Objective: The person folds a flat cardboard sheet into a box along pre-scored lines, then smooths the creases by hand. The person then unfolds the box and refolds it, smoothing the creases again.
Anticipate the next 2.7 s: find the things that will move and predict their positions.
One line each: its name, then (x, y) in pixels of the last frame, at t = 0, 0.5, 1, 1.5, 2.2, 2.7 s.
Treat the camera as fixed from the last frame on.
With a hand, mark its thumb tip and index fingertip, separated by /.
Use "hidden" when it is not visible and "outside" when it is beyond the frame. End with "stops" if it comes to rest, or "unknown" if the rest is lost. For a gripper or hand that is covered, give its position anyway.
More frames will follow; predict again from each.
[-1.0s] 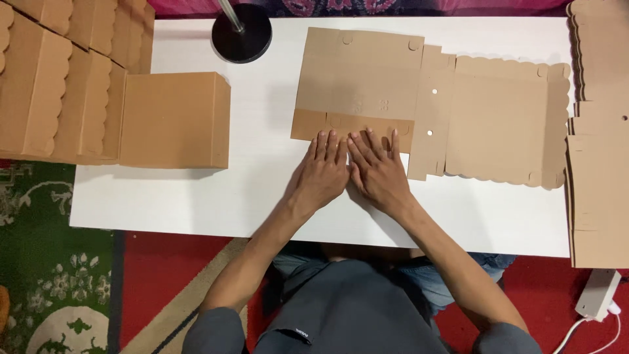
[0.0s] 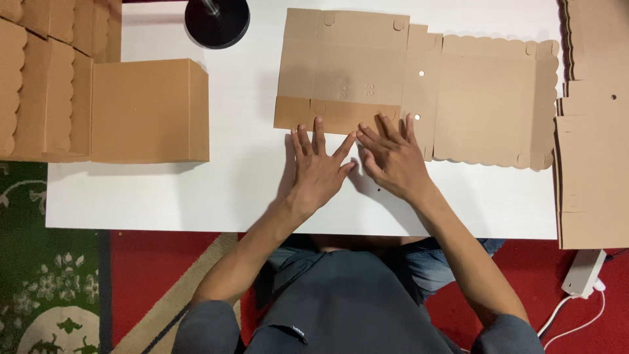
flat brown cardboard box blank with scalloped edge: (416, 93) (415, 93) (410, 99) (403, 90) (401, 101) (400, 102)
left hand: (355, 163)/(353, 134) (351, 161)/(347, 135) (345, 147)/(327, 121) (342, 154)/(325, 140) (348, 172)/(355, 141) (318, 137)/(294, 96)
right hand: (364, 152)/(355, 134) (377, 146)/(367, 133) (348, 152)/(339, 137) (385, 140)/(373, 121) (393, 160)/(401, 150) (395, 159)/(400, 145)

